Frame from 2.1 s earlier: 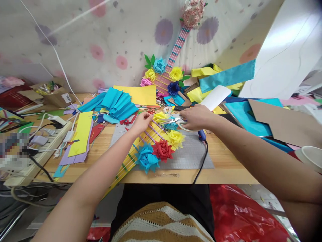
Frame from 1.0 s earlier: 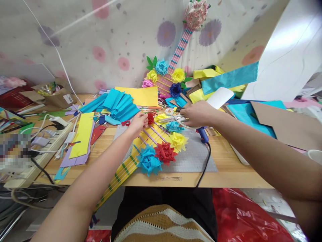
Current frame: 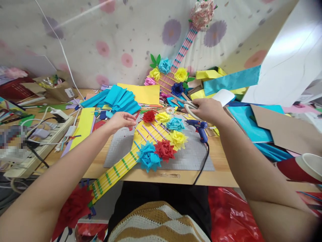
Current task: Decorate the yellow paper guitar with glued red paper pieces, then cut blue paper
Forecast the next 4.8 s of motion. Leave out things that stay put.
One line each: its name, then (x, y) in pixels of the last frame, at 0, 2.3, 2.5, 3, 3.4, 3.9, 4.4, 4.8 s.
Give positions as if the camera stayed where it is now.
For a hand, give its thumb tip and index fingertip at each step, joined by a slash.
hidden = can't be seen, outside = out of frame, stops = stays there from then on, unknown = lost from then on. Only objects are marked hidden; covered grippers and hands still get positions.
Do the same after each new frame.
white-handled scissors: (187, 106) (207, 105) (206, 108) hidden hidden hidden (193, 108) (193, 108)
right hand: (184, 108)/(191, 110) (207, 112)/(213, 112) (209, 114)/(212, 113) (201, 119)/(203, 115) (202, 124)/(201, 121) (174, 107)/(172, 108) (152, 114)/(151, 111) (154, 114)/(153, 112)

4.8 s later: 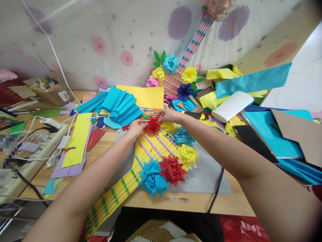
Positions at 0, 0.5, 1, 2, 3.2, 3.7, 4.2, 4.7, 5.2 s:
left hand: (152, 123)/(148, 123) (153, 120)/(151, 121) (152, 120)/(150, 122) (151, 131)/(149, 123) (152, 124)/(153, 122) (152, 131)/(150, 124) (154, 125)/(152, 121) (153, 132)/(151, 125) (154, 128)/(153, 124)
right hand: (159, 122)/(157, 118) (154, 121)/(153, 117) (157, 121)/(155, 120) (161, 127)/(159, 122) (157, 123)/(152, 118) (161, 128)/(155, 120) (156, 123)/(151, 122) (161, 120)/(155, 119) (157, 128)/(154, 124)

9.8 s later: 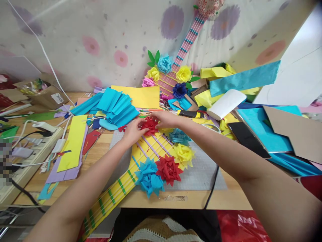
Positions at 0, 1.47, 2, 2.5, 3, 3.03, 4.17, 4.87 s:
yellow paper guitar with flowers: (146, 157) (146, 157) (147, 156) (146, 154) (146, 154) (146, 154) (162, 95) (154, 87)
left hand: (149, 129)/(147, 123) (144, 133)/(134, 122) (138, 133)/(134, 137) (144, 124)/(144, 130) (137, 180)/(130, 151) (137, 182)/(131, 154) (137, 118)/(141, 90) (149, 77)/(160, 74)
right hand: (156, 128)/(150, 120) (161, 128)/(156, 118) (190, 131)/(189, 129) (185, 138)/(187, 131) (183, 136)/(186, 129) (182, 137)/(186, 129) (226, 88)/(233, 81) (172, 126)/(183, 116)

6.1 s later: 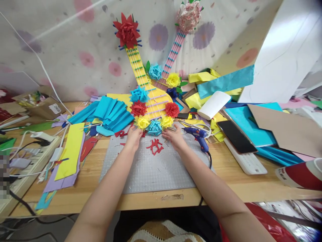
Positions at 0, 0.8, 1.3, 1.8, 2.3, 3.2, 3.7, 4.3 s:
pleated blue paper sheet: (113, 114) (113, 114) (113, 114) (113, 115) (96, 123) (65, 138) (66, 141) (67, 144)
small light blue paper piece: (105, 131) (105, 131) (105, 131) (105, 131) (105, 131) (105, 131) (103, 130) (98, 125)
left hand: (143, 128)/(138, 124) (145, 128)/(137, 120) (117, 130)/(114, 127) (113, 122)/(105, 122) unknown
right hand: (164, 132)/(174, 124) (163, 131)/(171, 122) (164, 132)/(164, 133) (158, 136)/(161, 145) (157, 137)/(161, 145) (125, 140)/(125, 136) (113, 132)/(112, 131) (113, 125)/(111, 124)

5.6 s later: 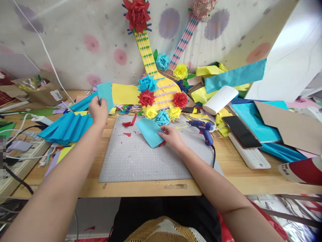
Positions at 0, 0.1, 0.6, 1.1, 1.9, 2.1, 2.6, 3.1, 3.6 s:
small light blue paper piece: (150, 132) (153, 130) (152, 138) (154, 137) (153, 137) (155, 136) (157, 134) (183, 118) (170, 125)
small light blue paper piece: (105, 96) (116, 105) (162, 126) (153, 134) (153, 133) (155, 131) (157, 130) (181, 115) (168, 122)
red paper scraps: (162, 144) (162, 144) hidden hidden hidden hidden hidden (158, 135) hidden
left hand: (106, 99)/(108, 101) (112, 104)/(113, 103) (149, 132)/(151, 130) (142, 128)/(148, 127) (149, 131)/(151, 130) (152, 130)/(153, 130) (153, 132)/(153, 129) (180, 149)/(181, 140) (124, 126)/(119, 119)
right hand: (159, 134)/(158, 132) (161, 131)/(161, 129) (166, 132)/(168, 129) (160, 138)/(162, 134) (159, 135)/(163, 130) (158, 135)/(160, 127) (161, 133)/(161, 131) (184, 121)/(185, 120) (172, 127)/(172, 124)

